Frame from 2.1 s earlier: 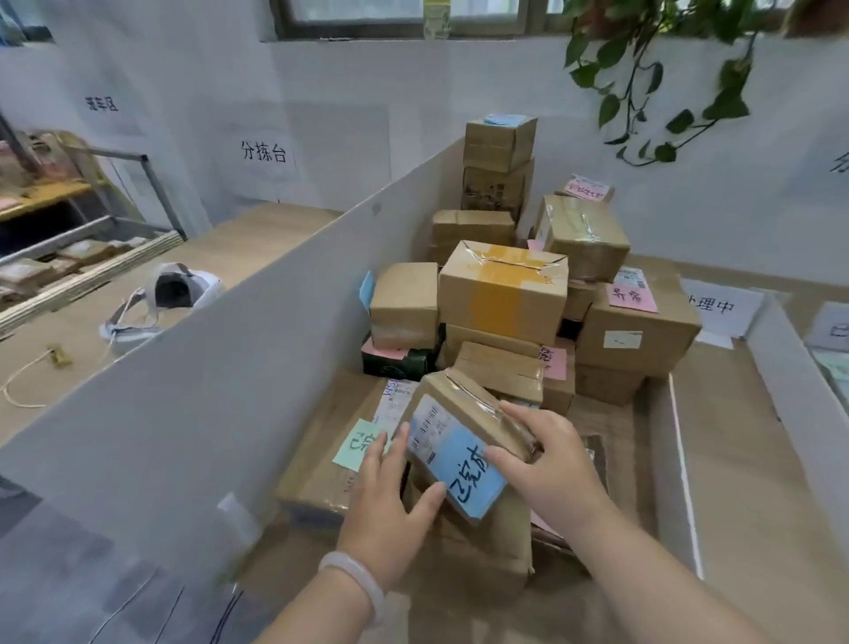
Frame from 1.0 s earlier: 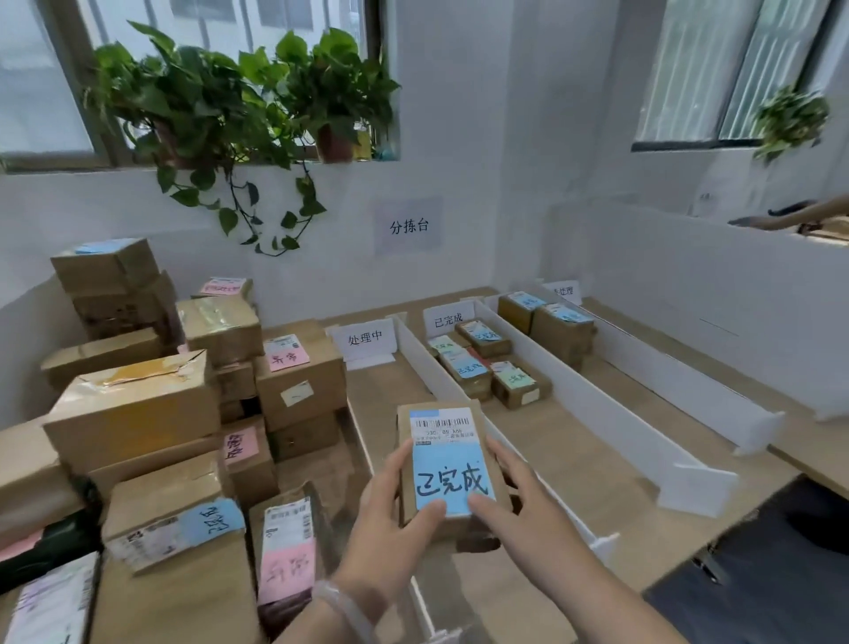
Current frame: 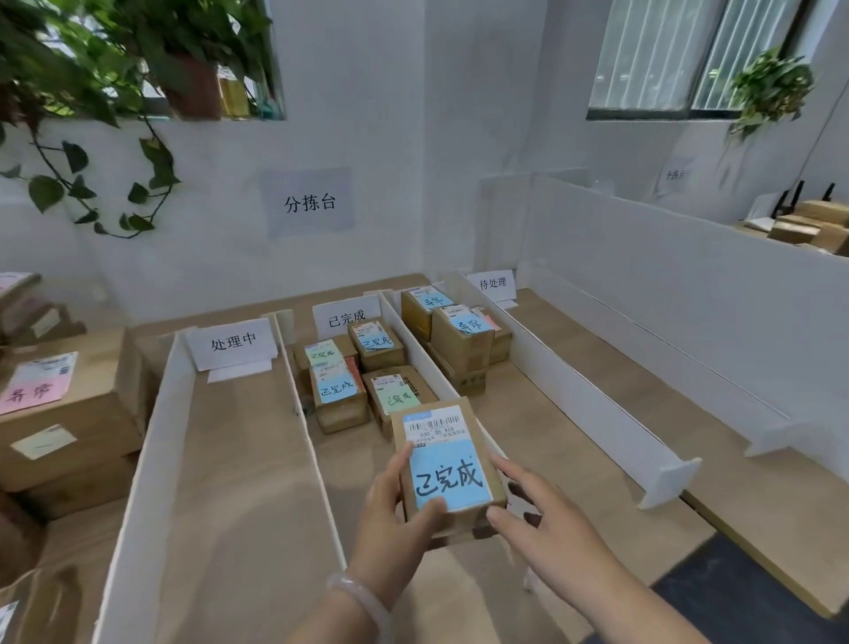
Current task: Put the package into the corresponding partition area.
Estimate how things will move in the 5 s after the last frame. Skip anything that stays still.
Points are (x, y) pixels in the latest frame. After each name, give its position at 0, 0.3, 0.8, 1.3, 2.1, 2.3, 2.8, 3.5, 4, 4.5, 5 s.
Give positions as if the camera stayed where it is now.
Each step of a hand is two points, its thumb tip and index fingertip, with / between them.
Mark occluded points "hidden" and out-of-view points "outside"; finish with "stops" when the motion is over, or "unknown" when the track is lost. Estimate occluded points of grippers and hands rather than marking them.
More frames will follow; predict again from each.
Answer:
small cardboard box with blue note: (446, 465) (415, 406) (405, 373) stops
left hand: (443, 505)/(419, 445) (414, 413)/(392, 378) (404, 374)/(385, 355) (391, 418)/(370, 389) outside outside outside outside outside outside outside
right hand: (489, 507)/(488, 453) (461, 424)/(457, 390) (459, 408)/(456, 374) (425, 437)/(423, 388) outside outside outside outside outside outside outside/(50, 485)

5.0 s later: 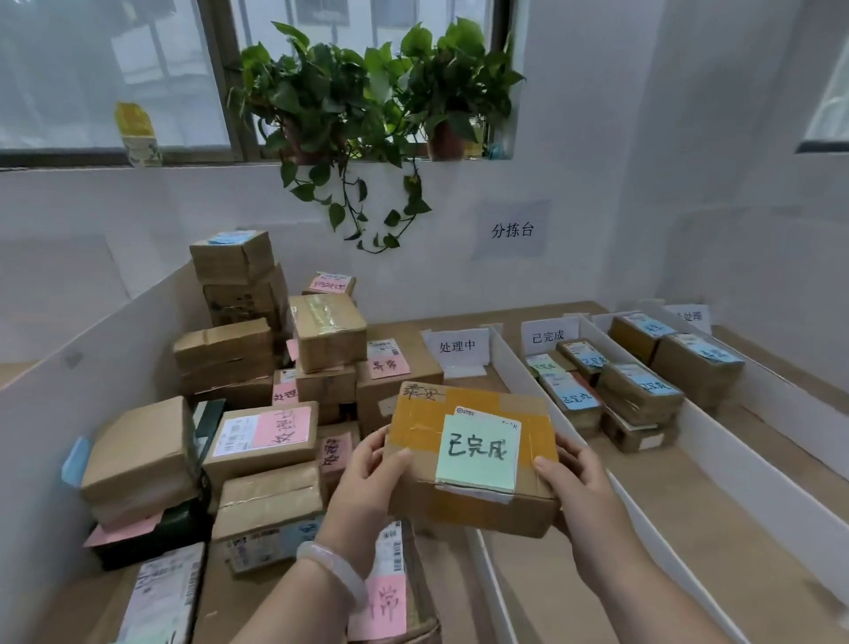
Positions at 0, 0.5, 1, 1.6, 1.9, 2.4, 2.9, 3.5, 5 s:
orange-taped box with green note: (472, 458) (725, 505) (791, 511) (634, 389) (583, 359) (586, 365) (584, 368) stops
left hand: (413, 453)/(401, 427) (726, 507)/(686, 434) (806, 517)/(760, 469) (652, 386)/(609, 366) (613, 364)/(579, 352) (604, 381)/(591, 352) (624, 389)/(602, 363) (663, 503)/(606, 457) (257, 583)/(220, 525)
right hand: (535, 456)/(550, 428) (834, 507)/(838, 476) outside (767, 423)/(756, 394) (719, 400)/(713, 374) (687, 407)/(679, 381) (686, 408)/(677, 378) (698, 499)/(674, 427) (286, 539)/(280, 475)

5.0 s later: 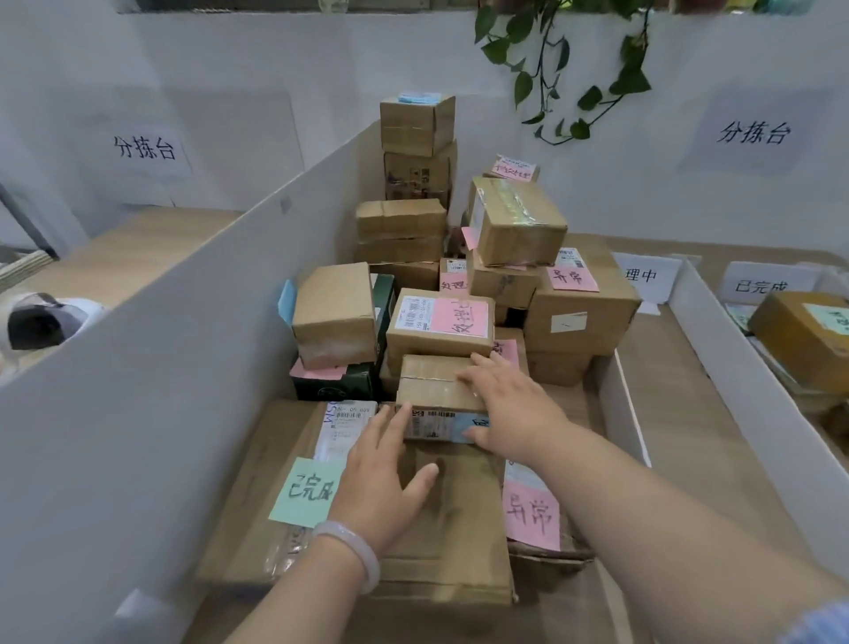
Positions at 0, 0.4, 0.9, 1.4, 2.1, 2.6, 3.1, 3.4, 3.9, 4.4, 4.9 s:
small box with blue note and barcode label: (444, 396) (475, 418) (725, 465) outside outside outside outside outside outside stops
left hand: (433, 458)/(403, 395) (449, 464)/(416, 399) (695, 517)/(679, 423) outside outside outside outside outside outside/(814, 416) outside outside
right hand: (460, 427)/(457, 365) (490, 428)/(510, 386) (732, 478)/(725, 471) outside outside outside outside outside outside outside outside

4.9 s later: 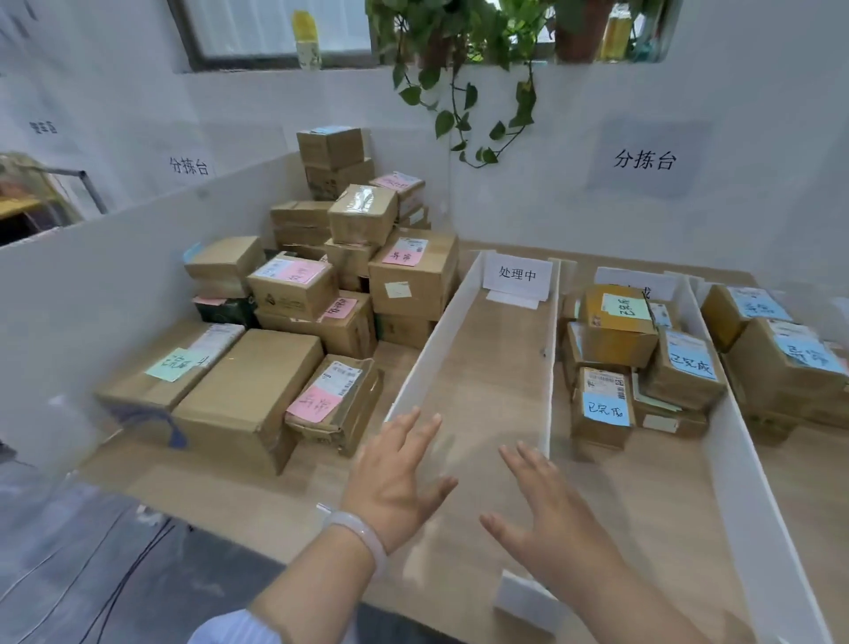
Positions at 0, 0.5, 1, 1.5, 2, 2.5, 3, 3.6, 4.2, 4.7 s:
worn brown box with pink note: (332, 400) (332, 400) (340, 404) (346, 399) (398, 348) (567, 409) outside outside outside outside
left hand: (457, 476)/(437, 421) (278, 417)/(288, 379) (285, 383)/(298, 361) (297, 380)/(305, 352) (347, 345)/(356, 304) (530, 421)/(540, 372) outside outside outside outside
right hand: (482, 502)/(504, 431) (308, 423)/(329, 378) (326, 408)/(348, 385) (354, 405)/(359, 378) (397, 362)/(399, 331) (587, 438)/(615, 401) outside outside outside outside

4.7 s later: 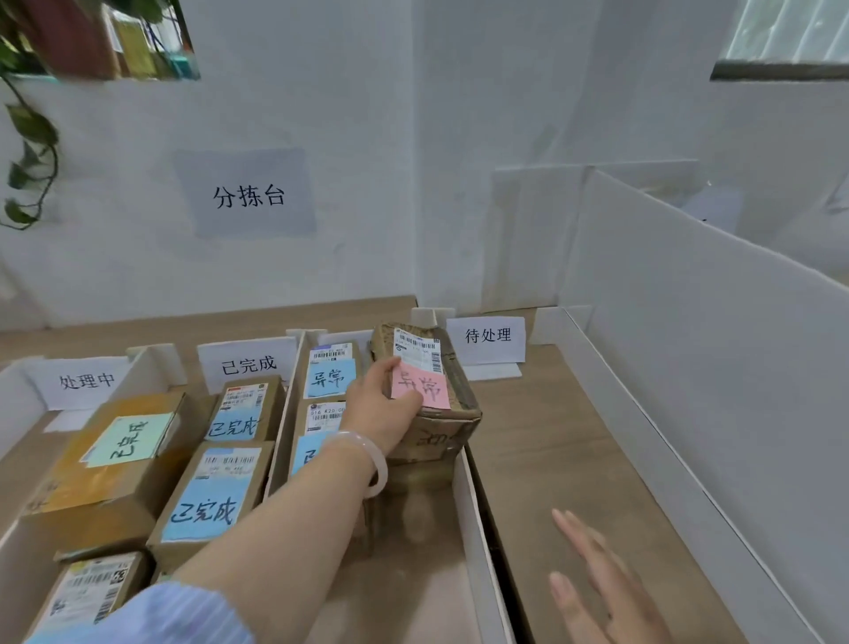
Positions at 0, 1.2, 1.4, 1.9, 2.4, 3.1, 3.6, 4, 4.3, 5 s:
worn brown box with pink note: (424, 388) (408, 409) stops
left hand: (416, 395)/(402, 356) (288, 591)/(278, 506) outside/(49, 626) unknown
right hand: (543, 589)/(544, 516) outside/(338, 522) outside/(121, 612) unknown

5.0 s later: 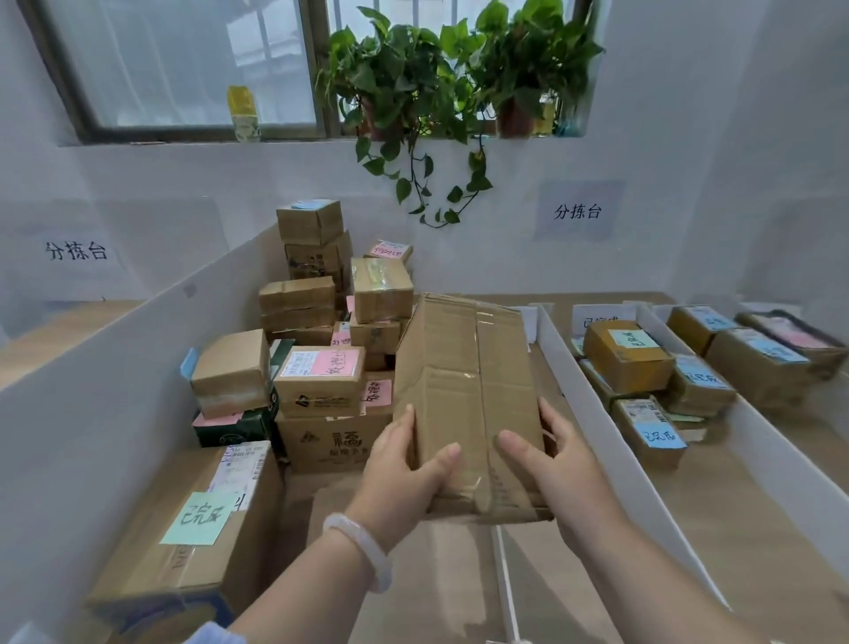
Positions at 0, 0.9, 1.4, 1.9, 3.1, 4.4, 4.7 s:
large plain cardboard box with green note: (471, 405) (492, 405) (496, 417) (528, 394) outside (742, 465) (747, 457)
left hand: (465, 443)/(419, 403) (487, 442)/(442, 388) (437, 437)/(437, 403) (520, 443)/(479, 382) outside (813, 497)/(751, 449) (817, 489)/(748, 442)
right hand: (495, 429)/(528, 386) (526, 425)/(507, 380) (571, 424)/(577, 405) (561, 437)/(602, 381) outside (847, 473)/(828, 455) outside/(845, 458)

